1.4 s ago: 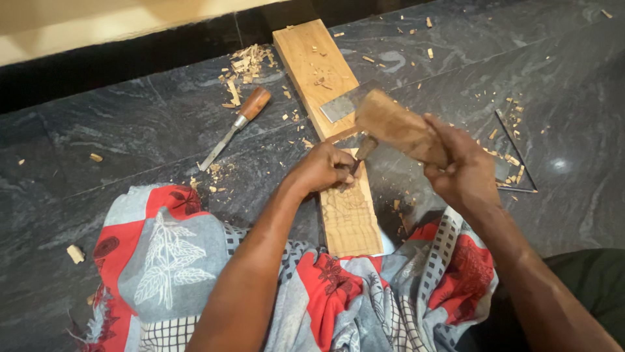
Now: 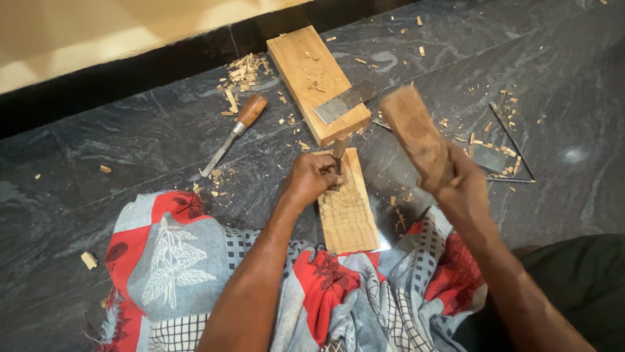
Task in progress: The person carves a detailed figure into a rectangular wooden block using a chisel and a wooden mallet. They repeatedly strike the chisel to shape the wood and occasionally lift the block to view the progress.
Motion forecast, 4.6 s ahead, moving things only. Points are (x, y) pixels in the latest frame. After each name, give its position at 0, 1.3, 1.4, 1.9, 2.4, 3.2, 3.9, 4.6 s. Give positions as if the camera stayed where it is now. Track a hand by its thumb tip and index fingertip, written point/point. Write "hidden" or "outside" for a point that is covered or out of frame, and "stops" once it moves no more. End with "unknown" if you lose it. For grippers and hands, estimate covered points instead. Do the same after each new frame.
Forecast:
wooden block mallet: (418, 139) (441, 138) (438, 139) (426, 139) (384, 159) (387, 171) stops
small carving chisel with brown handle: (338, 157) (325, 155) (328, 155) (339, 159) (343, 174) (292, 153) (301, 155) (314, 158)
left hand: (342, 177)/(344, 174) (333, 175)/(335, 171) (335, 175)/(337, 171) (337, 179)/(340, 175) (339, 184)/(344, 175) (309, 162)/(313, 163) (320, 167)/(319, 165) (325, 171)/(327, 170)
right hand: (419, 180)/(435, 141) (435, 181)/(468, 135) (433, 181)/(465, 136) (424, 183)/(453, 134) (421, 183)/(414, 146) (390, 203)/(395, 181) (391, 201)/(395, 180) (392, 198)/(397, 174)

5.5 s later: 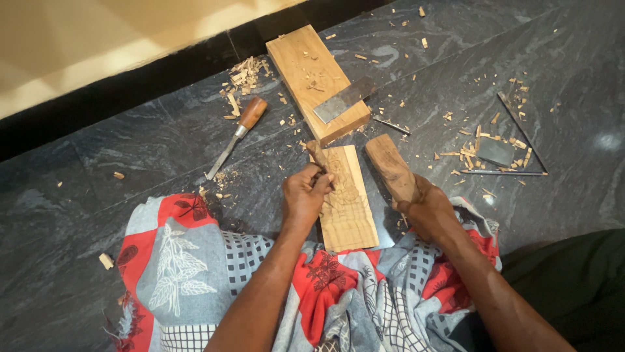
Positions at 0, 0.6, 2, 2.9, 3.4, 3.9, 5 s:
wooden block mallet: (394, 171) (359, 131) (421, 132) (378, 119) (368, 150) (413, 136) (406, 135)
small carving chisel with brown handle: (319, 160) (336, 164) (320, 159) (337, 162) (342, 170) (322, 161) (309, 158)
right hand: (396, 204)/(402, 176) (400, 161)/(392, 116) (426, 178)/(451, 126) (409, 161)/(410, 111) (409, 178)/(403, 135) (416, 182)/(442, 134) (415, 181)/(437, 130)

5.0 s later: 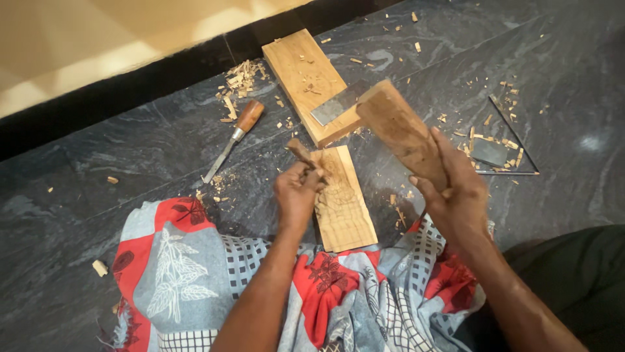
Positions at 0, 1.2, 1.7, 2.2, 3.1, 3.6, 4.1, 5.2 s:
wooden block mallet: (404, 135) (391, 185) (387, 188) (387, 187) (386, 185) (386, 183) (379, 120) (385, 112)
small carving chisel with brown handle: (307, 158) (280, 153) (287, 140) (292, 147) (326, 151) (332, 152) (337, 151) (341, 155)
left hand: (318, 172)/(322, 170) (295, 159)/(292, 152) (292, 156)/(298, 148) (310, 164)/(307, 151) (332, 170)/(333, 165) (333, 171)/(335, 168) (340, 176)/(339, 171) (342, 179)/(342, 177)
right hand: (413, 180)/(435, 129) (408, 220)/(419, 186) (399, 224)/(409, 193) (398, 222)/(409, 192) (400, 222)/(407, 192) (396, 215)/(410, 188) (400, 155)/(399, 107) (410, 149)/(405, 102)

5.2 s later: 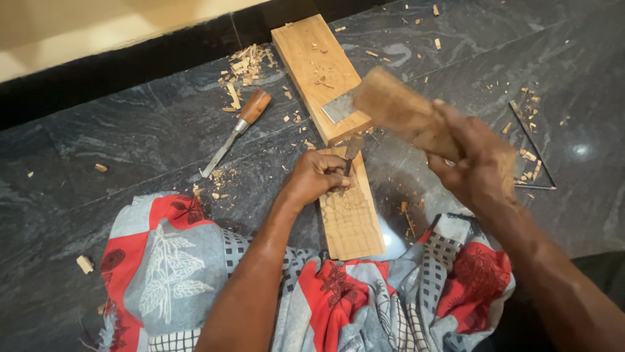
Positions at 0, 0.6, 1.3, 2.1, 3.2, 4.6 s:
wooden block mallet: (407, 115) (428, 136) (438, 151) (430, 129) (413, 134) (429, 141)
right hand: (430, 156)/(432, 107) (440, 180)/(467, 132) (434, 194)/(463, 156) (426, 179)/(458, 134) (428, 179)/(444, 128) (430, 184)/(457, 140)

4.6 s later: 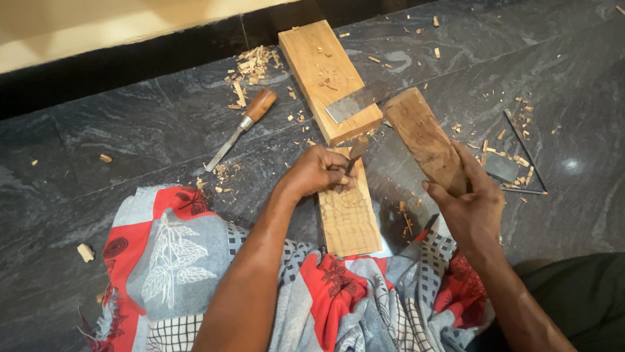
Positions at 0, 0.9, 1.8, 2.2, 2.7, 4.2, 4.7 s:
wooden block mallet: (427, 143) (407, 142) (413, 142) (415, 176) (394, 174) stops
small carving chisel with brown handle: (354, 156) (363, 158) (345, 149) (285, 134) (299, 148) (311, 152) (321, 152)
left hand: (344, 179)/(354, 176) (347, 175)/(358, 174) (344, 170)/(348, 170) (306, 148)/(306, 140) (317, 157)/(317, 154) (325, 168)/(327, 165) (331, 172)/(333, 169)
right hand: (427, 184)/(454, 142) (420, 177)/(440, 130) (431, 176)/(448, 131) (420, 209)/(430, 184) (403, 206)/(415, 184) (401, 202)/(415, 181) (399, 202)/(416, 179)

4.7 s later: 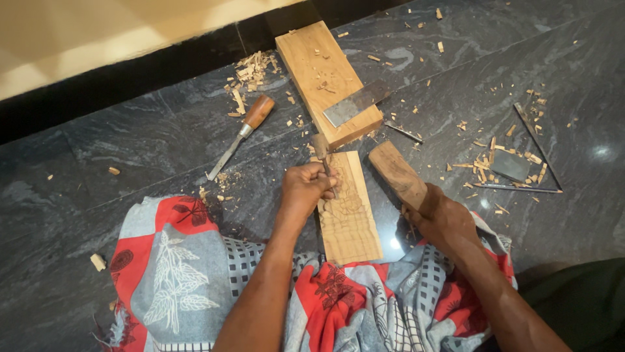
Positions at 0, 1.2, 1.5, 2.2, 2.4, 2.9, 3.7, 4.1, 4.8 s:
wooden block mallet: (398, 176) (399, 178) (399, 179) (401, 178) (400, 178) (402, 177) (309, 144) (289, 164) (287, 168)
small carving chisel with brown handle: (323, 158) (301, 165) (287, 170) (290, 191) (294, 193) (297, 196) (301, 194) stops
left hand: (334, 179)/(336, 176) (319, 176)/(317, 170) (314, 172)/(307, 160) (305, 187)/(307, 187) (311, 190)/(314, 191) (318, 195)/(316, 194) (324, 192)/(323, 190) stops
right hand: (406, 209)/(424, 184) (409, 212)/(427, 184) (409, 213)/(426, 184) (411, 211)/(426, 185) (411, 212)/(427, 183) (412, 210)/(429, 183) (356, 149)/(328, 116) (321, 136)/(288, 131) (320, 145)/(288, 135)

